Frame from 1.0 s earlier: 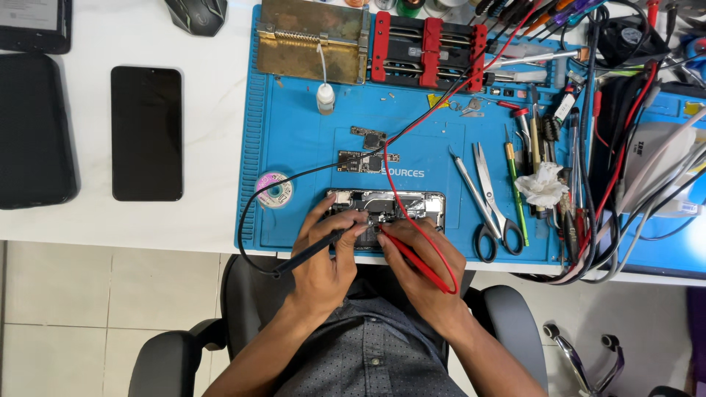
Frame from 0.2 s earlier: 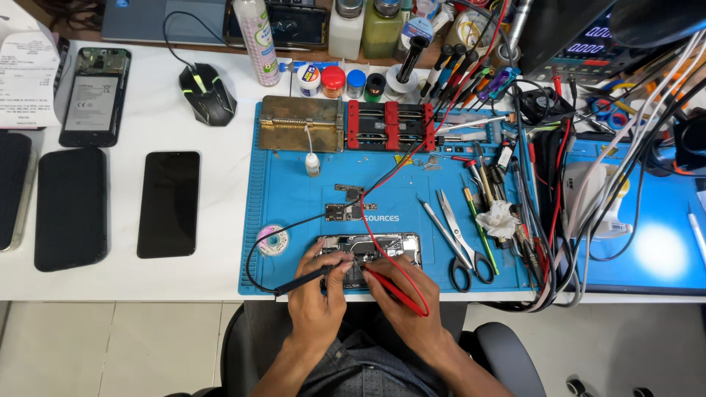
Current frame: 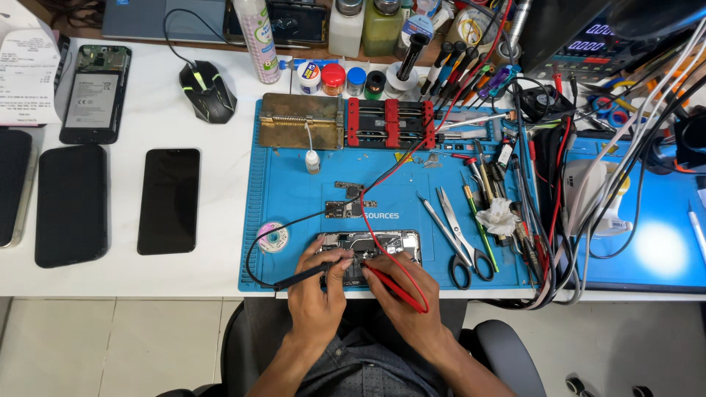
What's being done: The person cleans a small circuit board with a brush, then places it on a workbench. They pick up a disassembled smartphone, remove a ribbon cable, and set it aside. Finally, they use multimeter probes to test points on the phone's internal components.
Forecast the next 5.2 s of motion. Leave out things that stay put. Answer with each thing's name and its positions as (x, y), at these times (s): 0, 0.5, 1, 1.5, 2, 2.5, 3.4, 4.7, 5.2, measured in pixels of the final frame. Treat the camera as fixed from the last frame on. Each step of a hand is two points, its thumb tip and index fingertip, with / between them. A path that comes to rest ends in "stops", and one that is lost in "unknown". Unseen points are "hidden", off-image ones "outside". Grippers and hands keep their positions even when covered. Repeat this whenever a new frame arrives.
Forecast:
black multimeter probe: (304, 275) (313, 233) (329, 224) (332, 221) (334, 221) (336, 221) (337, 219) (344, 322) outside
red multimeter probe: (394, 288) (395, 286) (396, 286) (396, 286) (396, 287) (395, 286) (395, 286) (437, 348) outside
left hand: (343, 263)/(342, 256) (350, 242)/(343, 234) (353, 239)/(349, 228) (354, 239)/(349, 230) (356, 240)/(350, 230) (356, 240)/(351, 227) (357, 240)/(352, 228) (385, 295)/(382, 290) outside
right hand: (365, 275)/(366, 264) (363, 267)/(363, 262) (364, 266)/(364, 261) (364, 267)/(365, 261) (363, 267)/(365, 261) (364, 266)/(364, 261) (365, 267)/(365, 261) (405, 315)/(388, 282) outside

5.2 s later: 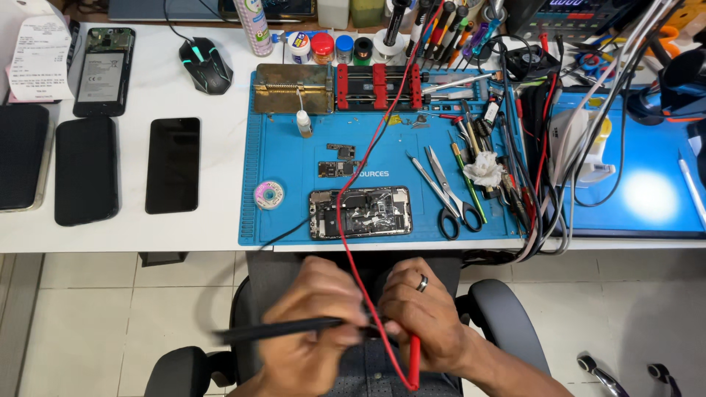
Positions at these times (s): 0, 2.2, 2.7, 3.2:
right hand: (390, 324)/(387, 317) (566, 9)/outside (563, 23)/outside (587, 143)/(567, 130)

